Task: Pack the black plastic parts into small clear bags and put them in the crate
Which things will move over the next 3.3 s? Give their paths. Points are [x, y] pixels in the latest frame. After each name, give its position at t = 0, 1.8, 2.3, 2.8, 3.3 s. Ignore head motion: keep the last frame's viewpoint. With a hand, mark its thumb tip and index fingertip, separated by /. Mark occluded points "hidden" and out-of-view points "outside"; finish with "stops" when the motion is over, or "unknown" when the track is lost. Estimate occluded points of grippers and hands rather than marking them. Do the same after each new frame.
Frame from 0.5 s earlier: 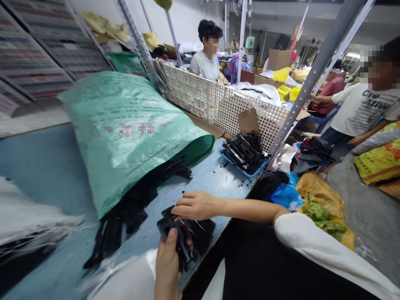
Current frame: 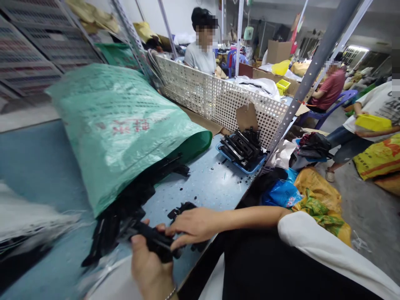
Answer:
bunch of black plastic parts: [152, 240] [128, 267] [130, 264] [163, 249] [182, 232]
left hand: [144, 229]/[152, 223] [121, 257]/[125, 255] [127, 256]/[125, 255] [158, 238]/[158, 239] [181, 224]/[163, 220]

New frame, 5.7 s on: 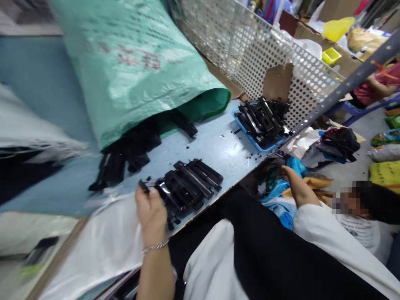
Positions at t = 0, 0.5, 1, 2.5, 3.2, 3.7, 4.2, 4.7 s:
bunch of black plastic parts: [157, 203] [175, 193] [169, 198] [160, 204] [179, 255] [169, 174] [137, 194] [140, 220]
small clear plastic bag: hidden hidden hidden hidden hidden [103, 240] [110, 235] [131, 222]
left hand: [156, 187]/[145, 183] [176, 185]/[160, 176] [154, 197]/[153, 183] [157, 193]/[167, 194] [183, 217]/[206, 231] [156, 206]/[159, 208] [127, 227]/[134, 220] [152, 248]/[150, 225]

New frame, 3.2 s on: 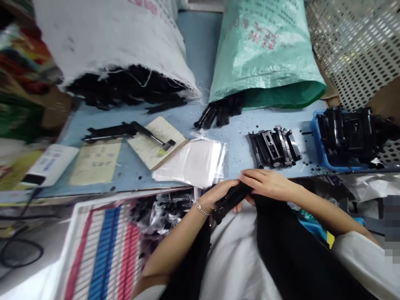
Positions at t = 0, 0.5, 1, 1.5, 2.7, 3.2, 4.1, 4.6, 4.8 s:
bunch of black plastic parts: [230, 201] [249, 141] [225, 143] [217, 162] hidden hidden hidden hidden hidden
bunch of black plastic parts: [258, 149] [258, 149] [258, 149] [258, 149] [243, 150] [207, 157] [226, 175] [181, 217] [179, 227]
small clear plastic bag: hidden [191, 160] [198, 159] [211, 159] hidden hidden hidden hidden hidden
small clear plastic bag: hidden hidden hidden hidden [194, 160] [188, 160] [204, 159] [180, 216] [175, 235]
left hand: [241, 178]/[249, 200] [221, 158]/[222, 161] [207, 161]/[211, 159] [215, 184]/[224, 169] [219, 169]/[216, 167] [209, 164]/[203, 165] [214, 179]/[220, 161] [189, 219]/[193, 202] [181, 227]/[181, 228]
right hand: [251, 189]/[238, 180] [250, 159]/[248, 155] [233, 157]/[230, 158] [230, 168]/[228, 175] [250, 160]/[255, 145] [227, 165]/[223, 164] [241, 171]/[233, 182] [246, 171]/[239, 161] [267, 149]/[268, 135]

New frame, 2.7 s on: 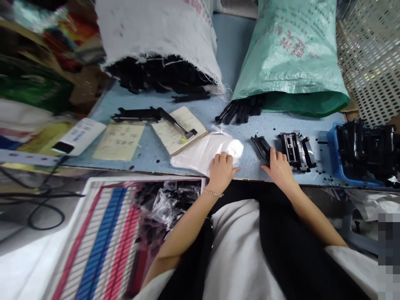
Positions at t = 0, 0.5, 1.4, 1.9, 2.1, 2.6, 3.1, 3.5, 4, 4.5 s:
bunch of black plastic parts: [262, 150] [236, 149] [250, 169] [207, 201] [190, 215] hidden hidden hidden hidden hidden
bunch of black plastic parts: [288, 150] [288, 150] [288, 150] [288, 150] [286, 145] [269, 150] [263, 150] [251, 148] [239, 157] hidden
small clear plastic bag: [212, 152] [209, 151] [225, 152] [198, 202] [182, 223] hidden hidden hidden hidden hidden
small clear plastic bag: hidden hidden hidden hidden hidden [215, 154] [217, 152] [220, 152] [235, 155] hidden
left hand: [235, 164]/[232, 163] [227, 158]/[221, 158] [231, 173]/[241, 156] [205, 208]/[211, 191] [188, 216]/[188, 218] [225, 172]/[225, 170] [228, 157]/[225, 160] [217, 160]/[226, 155] [238, 188]/[252, 171] unknown
right hand: [265, 161]/[271, 147] [247, 160]/[241, 160] [257, 170]/[248, 179] [264, 170]/[257, 160] [282, 153]/[285, 139] [271, 153]/[264, 148] [265, 162]/[260, 157] [255, 160]/[249, 159] [242, 180]/[241, 159] [277, 157]/[274, 149]

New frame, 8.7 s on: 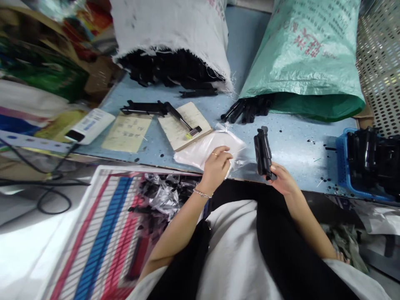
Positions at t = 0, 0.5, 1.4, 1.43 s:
bunch of black plastic parts: [264, 153] [251, 167] [239, 165] [237, 165]
small clear plastic bag: [217, 149] [238, 152] [244, 155] [242, 154]
left hand: [228, 159]/[232, 158] [241, 182]/[254, 168] [244, 191]/[246, 170] [245, 190]/[245, 168]
right hand: [270, 168]/[264, 167] [261, 171]/[253, 176] [247, 174]/[249, 164] [247, 174]/[248, 166]

